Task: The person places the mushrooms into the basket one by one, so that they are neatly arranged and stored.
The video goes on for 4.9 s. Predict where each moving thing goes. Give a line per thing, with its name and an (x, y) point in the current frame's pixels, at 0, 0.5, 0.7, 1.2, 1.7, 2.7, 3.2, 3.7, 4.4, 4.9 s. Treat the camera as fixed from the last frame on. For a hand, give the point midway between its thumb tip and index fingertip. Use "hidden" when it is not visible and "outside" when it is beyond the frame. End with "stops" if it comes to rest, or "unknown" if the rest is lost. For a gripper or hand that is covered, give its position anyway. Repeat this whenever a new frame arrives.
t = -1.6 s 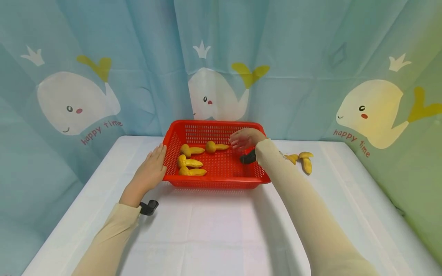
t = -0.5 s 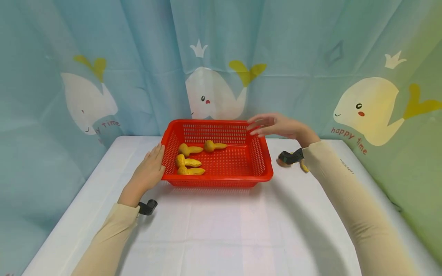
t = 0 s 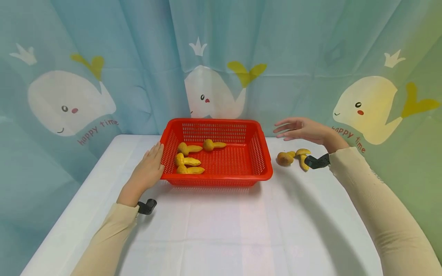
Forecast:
right hand: (279, 132) (297, 138) (302, 140) (308, 146) (310, 150) (312, 155) (310, 158) (307, 158) (305, 154) (306, 153)

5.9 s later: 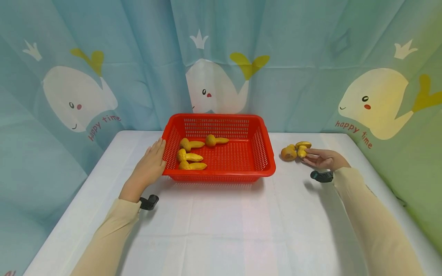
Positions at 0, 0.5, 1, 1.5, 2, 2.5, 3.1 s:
yellow mushroom: (303, 149) (304, 149) (308, 149) (310, 147) (309, 140) (304, 132) (285, 121)
right hand: (309, 149) (310, 149) (315, 151) (316, 149) (316, 142) (310, 134) (293, 123)

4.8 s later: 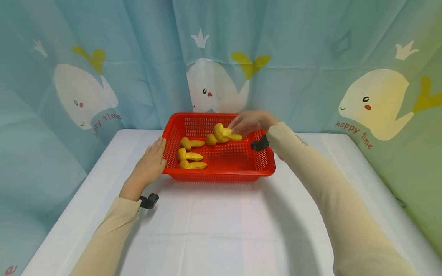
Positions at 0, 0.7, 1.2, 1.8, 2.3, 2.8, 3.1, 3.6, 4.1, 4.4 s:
yellow mushroom: hidden (216, 141) (212, 147) (213, 150) stops

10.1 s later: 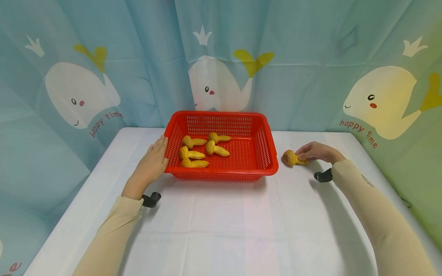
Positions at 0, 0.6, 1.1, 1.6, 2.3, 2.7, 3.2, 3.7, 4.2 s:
yellow mushroom with brown cap: (294, 159) (294, 160) (295, 159) (295, 159) (294, 158) (293, 157) (294, 154) (296, 150) (300, 139)
right hand: (298, 158) (302, 162) (304, 162) (304, 160) (305, 156) (304, 155) (307, 154) (308, 150) (312, 139)

